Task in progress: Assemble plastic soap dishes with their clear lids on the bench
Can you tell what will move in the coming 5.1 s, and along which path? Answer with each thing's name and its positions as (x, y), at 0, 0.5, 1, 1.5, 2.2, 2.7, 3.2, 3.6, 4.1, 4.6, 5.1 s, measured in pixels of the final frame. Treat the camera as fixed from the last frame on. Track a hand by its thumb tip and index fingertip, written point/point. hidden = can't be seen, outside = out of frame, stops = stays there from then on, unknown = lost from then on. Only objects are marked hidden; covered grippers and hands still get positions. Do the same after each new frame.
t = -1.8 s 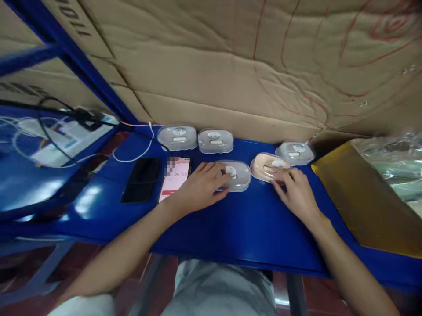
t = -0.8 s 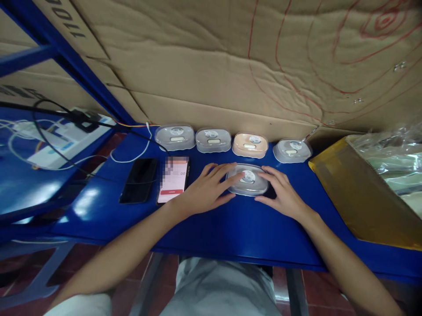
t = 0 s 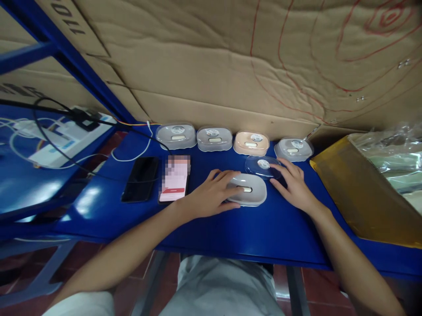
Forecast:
gray slotted soap dish insert: (246, 190) (252, 186) (266, 183) (237, 164) stops
cream soap dish base: hidden (247, 203) (253, 212) (245, 233) (225, 226) (236, 224) (251, 201) (254, 194) (241, 203) (234, 204) (246, 197)
clear lid with sticker: (261, 166) (263, 166) (263, 166) (261, 167) (249, 144) stops
peach slotted soap dish insert: (252, 144) (252, 144) (252, 144) (252, 144) (247, 143) (263, 184) (281, 188) (285, 179) (299, 171) (327, 205) (327, 205)
clear lid with sticker: (253, 140) (253, 140) (253, 140) (253, 140) (247, 139) (271, 170) (292, 168) stops
gray slotted soap dish insert: (293, 150) (293, 150) (293, 150) (293, 150) (293, 150) (293, 150) (293, 150) (293, 150) (293, 150) (290, 149) (283, 152)
clear lid with sticker: (295, 146) (295, 146) (295, 146) (295, 146) (295, 146) (295, 146) (295, 146) (295, 146) (295, 146) (291, 145) (286, 147)
left hand: (239, 205)/(245, 191) (243, 202)/(247, 177) (238, 224)/(240, 222) (241, 250)/(251, 225) (223, 240)/(226, 214) (239, 239)/(244, 213) (246, 213)/(258, 195) (248, 200)/(255, 179) (247, 197)/(253, 181) (257, 224)/(263, 198) (261, 234)/(269, 215)
right hand: (273, 180)/(270, 165) (260, 200)/(254, 190) (272, 197)/(266, 187) (266, 182)/(267, 159) (236, 156)/(237, 139) (268, 177)/(264, 161) (271, 193)/(277, 182) (280, 186)/(275, 177) (312, 163)/(306, 157) (288, 162)/(289, 139) (284, 159)/(287, 142)

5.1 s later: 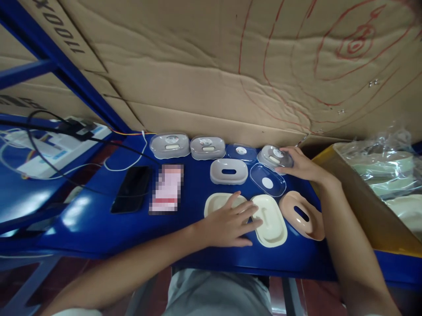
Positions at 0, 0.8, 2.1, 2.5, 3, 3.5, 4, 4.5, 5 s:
gray slotted soap dish insert: (229, 171) (232, 173) (229, 172) (229, 173) (241, 178) stops
cream soap dish base: (268, 220) (280, 235) stops
gray slotted soap dish insert: (275, 160) (276, 160) (272, 162) (272, 160) (283, 157) (286, 158) (293, 161) stops
gray slotted soap dish insert: (208, 149) (208, 149) (208, 149) (208, 149) (208, 149) (209, 148) (238, 170) (250, 184) (259, 191)
clear lid with sticker: (207, 145) (207, 145) (207, 145) (207, 145) (207, 145) (209, 144) (236, 164) (249, 168) (245, 168)
left hand: (254, 244)/(262, 223) (231, 181)/(234, 174) (232, 185)/(234, 181) (232, 184)/(234, 179) (232, 206)/(241, 182) (212, 160)/(211, 138) (236, 185)/(235, 153) (239, 201)/(241, 157) (241, 196)/(248, 174)
right hand: (275, 166)/(278, 150) (279, 167)/(285, 165) (266, 162)/(270, 162) (273, 155)/(273, 159) (286, 155)/(286, 155) (274, 170)/(269, 161) (253, 181)/(248, 151) (263, 175)/(255, 160) (248, 202)/(257, 195)

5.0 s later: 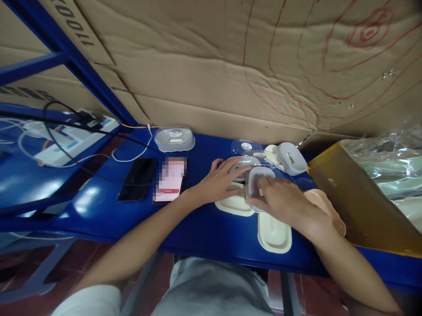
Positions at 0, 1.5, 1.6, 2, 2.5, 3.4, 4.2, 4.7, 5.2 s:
gray slotted soap dish insert: (260, 186) (287, 177) stops
clear lid with sticker: (247, 162) (259, 148) (259, 148) hidden hidden hidden hidden hidden hidden
cream soap dish base: (256, 202) (260, 189) (262, 191) (268, 205) stops
gray slotted soap dish insert: (175, 140) (182, 139) (192, 138) (241, 164) (252, 151) (291, 149) (275, 146) (276, 149) (268, 152)
clear lid with sticker: (175, 135) (184, 134) (193, 132) (243, 158) (251, 143) (254, 145) (236, 154) stops
cream soap dish base: hidden hidden hidden hidden (248, 165) (284, 157) hidden hidden hidden
left hand: (242, 190)/(250, 168) (195, 146)/(187, 124) (203, 142)/(194, 120) (257, 157)/(253, 144) (262, 144)/(257, 138) (261, 149)/(261, 136) (271, 150)/(263, 124) (270, 155)/(265, 128) (268, 164)/(264, 124)
right hand: (249, 197)/(258, 190) (262, 190)/(245, 182) (270, 183)/(252, 175) (254, 173)/(255, 139) (259, 168)/(257, 137) (296, 157)/(296, 152) (270, 166)/(279, 151) (272, 168)/(281, 155) (274, 159)/(282, 160)

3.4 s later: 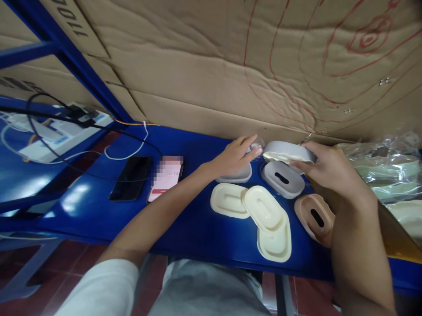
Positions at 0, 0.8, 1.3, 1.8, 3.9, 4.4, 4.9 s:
gray slotted soap dish insert: (289, 152) (274, 149) (275, 152) (266, 154) (260, 150) stops
clear lid with sticker: (253, 147) (235, 155) (239, 156) (237, 157) (240, 170) (235, 168) (236, 166)
cream soap dish base: (282, 159) hidden hidden hidden (240, 143) stops
left hand: (260, 150)/(259, 137) (270, 153)/(262, 126) (268, 157)/(264, 130) (266, 166)/(264, 126) (237, 177)/(243, 159) (224, 181)/(230, 167) (224, 185)/(232, 170)
right hand: (294, 160)/(294, 155) (268, 168)/(277, 153) (270, 170)/(279, 157) (272, 161)/(280, 162) unknown

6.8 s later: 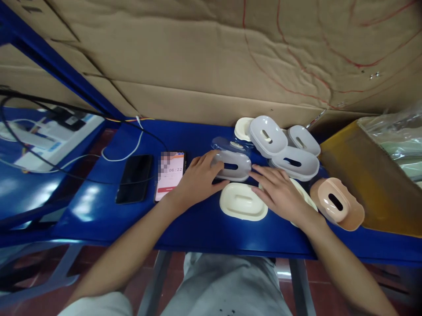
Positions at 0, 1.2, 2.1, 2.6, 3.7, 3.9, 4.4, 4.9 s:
gray slotted soap dish insert: (231, 166) (236, 200) (222, 208) (224, 208) (224, 199) (225, 199) (219, 170) (204, 140)
cream soap dish base: (243, 202) (238, 217) hidden hidden hidden hidden hidden hidden
cream soap dish base: (297, 190) (297, 190) (297, 190) (297, 190) (297, 190) (297, 190) (282, 192) (280, 196)
clear lid with sticker: (228, 147) (228, 147) (231, 162) (221, 207) (225, 196) (226, 196) (220, 166) (206, 136)
left hand: (226, 179)/(223, 171) (230, 217)/(232, 198) (214, 224)/(215, 208) (218, 228)/(206, 193) (219, 213)/(218, 190) (222, 213)/(217, 190) (218, 186)/(223, 156) (211, 153)/(214, 133)
right hand: (254, 188)/(249, 175) (246, 223)/(236, 212) (237, 174)/(236, 157) (241, 226)/(230, 202) (236, 213)/(224, 188) (234, 216)/(224, 189) (249, 198)/(241, 178) (268, 189)/(264, 170)

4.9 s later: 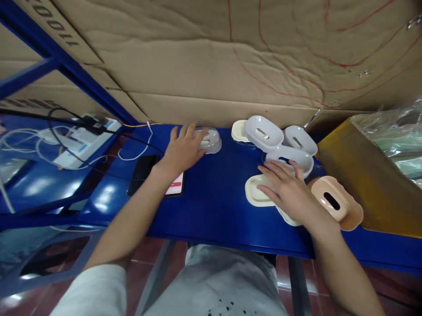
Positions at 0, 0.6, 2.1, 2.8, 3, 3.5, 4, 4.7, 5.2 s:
cream soap dish base: (290, 213) (286, 195) (241, 189) (248, 175) (244, 172) (233, 165) stops
gray slotted soap dish insert: (289, 162) (289, 162) (279, 162) (284, 162) (284, 162) (288, 163) (253, 190) (237, 203) (233, 194)
cream soap dish base: (265, 190) (248, 188) (244, 196) (242, 192) (236, 201) (237, 206) (238, 209) hidden hidden
left hand: (208, 153)/(211, 135) (231, 197)/(242, 177) (227, 205)/(231, 186) (225, 200)/(231, 178) (217, 208)/(218, 200) (218, 218)/(226, 202) (225, 221)/(237, 183) (220, 215)/(237, 188) (218, 208)/(234, 183)
right hand: (260, 186)/(256, 169) (281, 205)/(276, 184) (275, 178)/(273, 157) (256, 192)/(249, 172) (254, 189)/(247, 171) (290, 178)/(294, 156) (265, 210)/(259, 184) (245, 224)/(238, 198) (240, 216)/(231, 193)

